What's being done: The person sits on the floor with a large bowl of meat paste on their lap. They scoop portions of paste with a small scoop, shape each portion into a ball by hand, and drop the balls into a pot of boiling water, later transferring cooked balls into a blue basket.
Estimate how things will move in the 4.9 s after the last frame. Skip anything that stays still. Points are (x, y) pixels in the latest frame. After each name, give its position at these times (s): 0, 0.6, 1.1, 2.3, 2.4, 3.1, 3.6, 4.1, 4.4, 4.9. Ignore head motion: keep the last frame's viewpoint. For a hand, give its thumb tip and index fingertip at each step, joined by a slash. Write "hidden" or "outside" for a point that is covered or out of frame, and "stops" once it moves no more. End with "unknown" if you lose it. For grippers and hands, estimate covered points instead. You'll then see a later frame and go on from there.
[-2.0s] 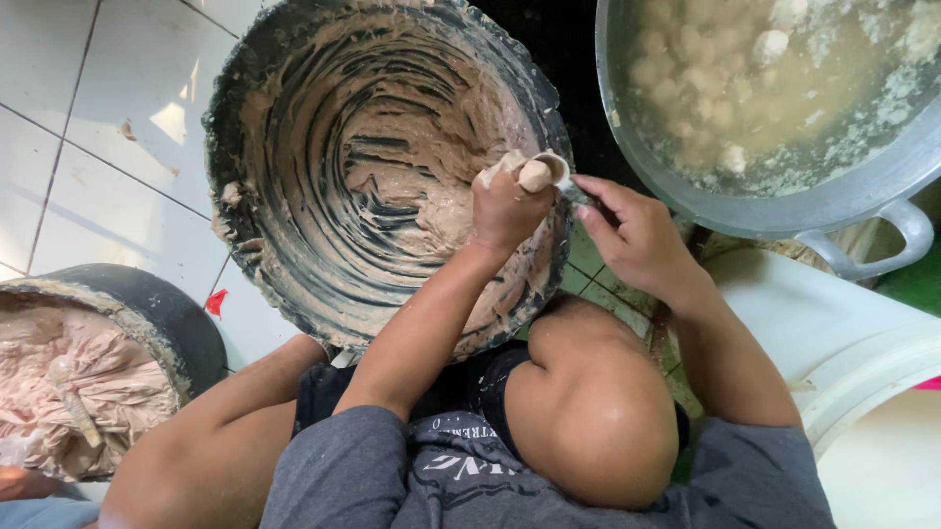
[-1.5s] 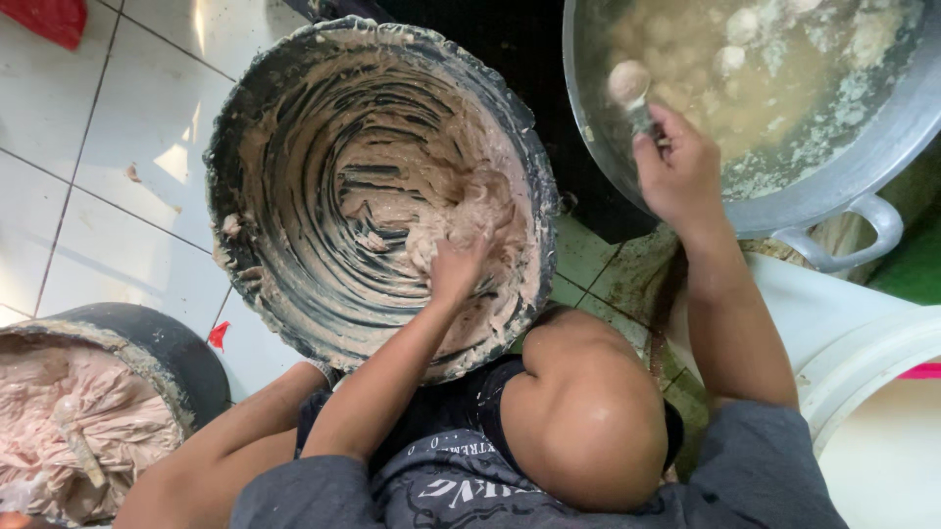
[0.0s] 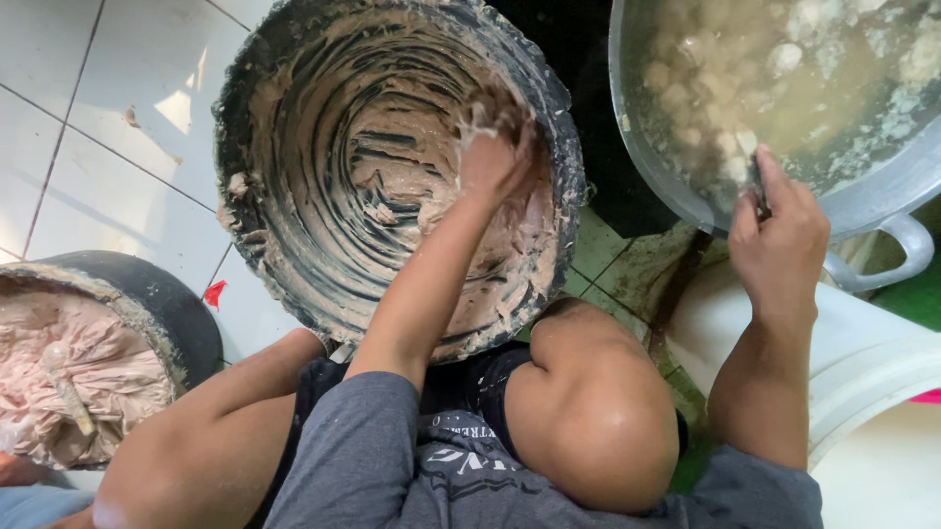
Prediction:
small metal scoop: (753, 176) (554, 213) (730, 141) (689, 140) (695, 136) (576, 167) (696, 48) (562, 175) (651, 105) (702, 97)
left hand: (530, 126)/(514, 118) (547, 210)/(539, 191) (524, 198)/(505, 179) (528, 195)/(510, 184) (536, 190)/(519, 188) (535, 185)/(504, 171) (535, 178)/(518, 182) (557, 173)/(552, 159) (516, 143)/(477, 133) (545, 169)/(528, 166)
right hand: (742, 191)/(758, 154) (572, 239)/(566, 202) (721, 179)/(737, 143) (696, 167)/(706, 137) (703, 162)/(713, 137) (606, 187)/(593, 163) (694, 88)/(707, 69) (585, 201)/(576, 171) (659, 143)/(661, 102) (701, 144)/(707, 98)

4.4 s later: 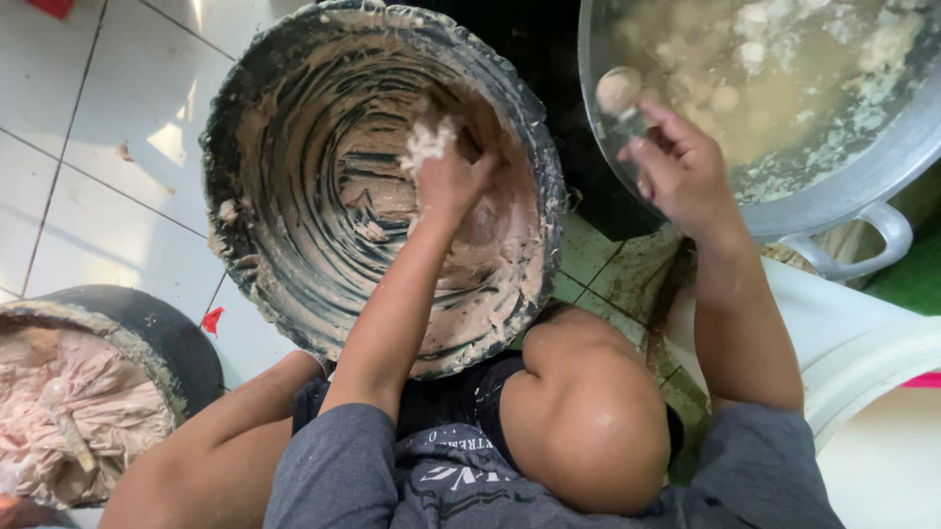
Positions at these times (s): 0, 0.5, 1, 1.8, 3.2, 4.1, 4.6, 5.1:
small metal scoop: (628, 112) (677, 101) (548, 199) (556, 192) (555, 198) (570, 191) (587, 167) (728, 93)
left hand: (501, 156)/(464, 148) (530, 179)/(514, 177) (538, 200)/(520, 186) (544, 197)/(534, 186) (542, 190)/(537, 171) (542, 188)/(527, 185) (507, 186)/(487, 171) (521, 188)/(510, 195)
right hand: (639, 148)/(638, 108) (679, 146)/(682, 102) (572, 220)/(556, 185) (578, 222)/(569, 185) (578, 218)/(560, 190) (597, 218)/(592, 183) (611, 192)/(599, 162) (715, 146)/(723, 118)

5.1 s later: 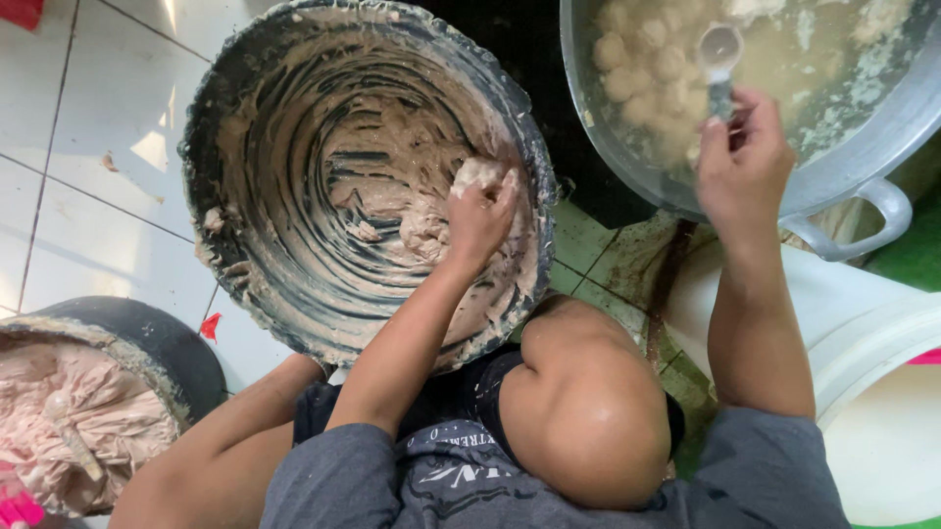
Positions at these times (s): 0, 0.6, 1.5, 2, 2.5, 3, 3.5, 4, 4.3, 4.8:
small metal scoop: (719, 71) (550, 190) (541, 201) (721, 83) (553, 169) (638, 123) (716, 93) (534, 203) (667, 119) (649, 137)
left hand: (513, 178)/(502, 186) (523, 198)/(493, 184) (539, 194)/(527, 180) (518, 204)/(485, 203) (533, 170)/(514, 170) (495, 173)/(470, 158) (518, 172)/(508, 178) (525, 190)/(514, 175) (496, 179)/(470, 183) (526, 186)/(518, 191)
right hand: (707, 125)/(715, 97) (580, 211)/(571, 185) (565, 224)/(555, 193) (730, 126)/(743, 88) (582, 201)/(576, 165) (644, 163)/(647, 127) (705, 140)/(715, 115) (558, 225)/(546, 192) (667, 165)/(673, 126) (661, 176)/(660, 158)

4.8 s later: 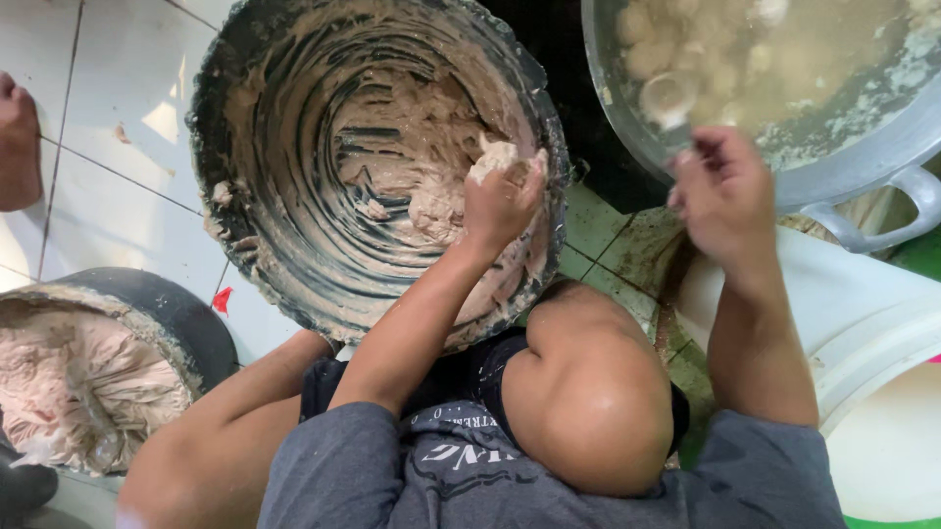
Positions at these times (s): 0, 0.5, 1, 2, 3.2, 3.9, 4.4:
small metal scoop: (673, 118) (590, 169) (771, 90) (706, 98) (679, 103) (558, 174) (728, 74)
left hand: (541, 167)/(533, 172) (514, 155)/(499, 125) (535, 136)/(522, 138) (471, 155)/(439, 156) (518, 180)/(495, 171) (549, 169)/(537, 160) (496, 197)/(459, 201)
right hand: (684, 159)/(684, 141) (618, 193)/(605, 165) (751, 142)/(769, 99) (700, 136)/(713, 100) (682, 147)/(687, 111) (578, 201)/(569, 161) (717, 119)/(738, 73)

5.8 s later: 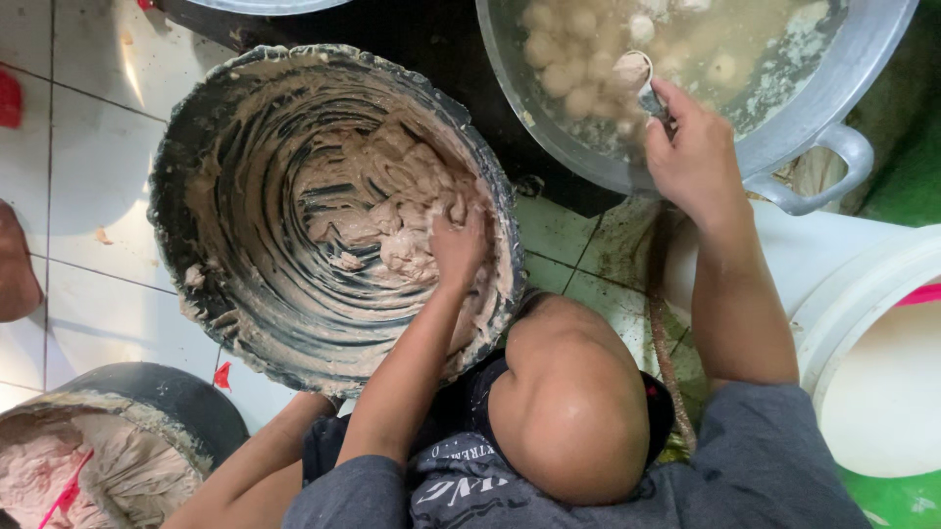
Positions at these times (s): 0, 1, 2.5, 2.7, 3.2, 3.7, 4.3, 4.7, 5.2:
small metal scoop: (644, 87) (557, 138) (437, 71) outside outside outside outside outside outside
left hand: (474, 202)/(454, 195) (489, 205)/(455, 193) (494, 207)/(457, 172) (488, 214)/(455, 174) (437, 227)/(417, 201) (418, 274)/(396, 244) (410, 282)/(390, 260) (403, 283)/(385, 261) (401, 284)/(381, 265)
right hand: (650, 122)/(652, 87) (581, 155)/(568, 141) (470, 111)/(448, 20) (223, 55)/outside outside outside outside outside outside

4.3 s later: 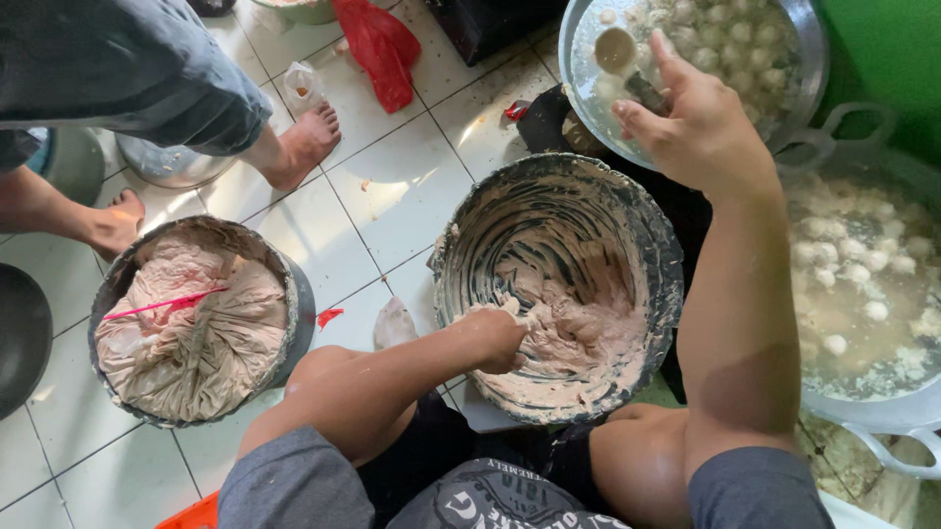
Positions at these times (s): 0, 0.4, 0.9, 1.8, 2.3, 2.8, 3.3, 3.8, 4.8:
small metal scoop: (629, 69) (642, 69) (659, 66) (669, 60) (604, 108) (477, 278) (551, 249) (762, 255) (686, 353)
left hand: (520, 366)/(512, 342) (515, 362)/(508, 340) (512, 363)/(502, 341) (513, 360)/(506, 338) (507, 363)/(500, 340) (502, 374)/(494, 352) (500, 371)/(493, 351) (506, 364)/(495, 347) (485, 319)/(478, 289)
right hand: (624, 110)/(664, 31) (631, 110)/(669, 35) (646, 109)/(679, 41) (658, 106)/(694, 36) (628, 161)/(639, 83) (554, 345)/(519, 236) (616, 300)/(583, 215) (766, 287)/(784, 243) (673, 362)/(662, 383)

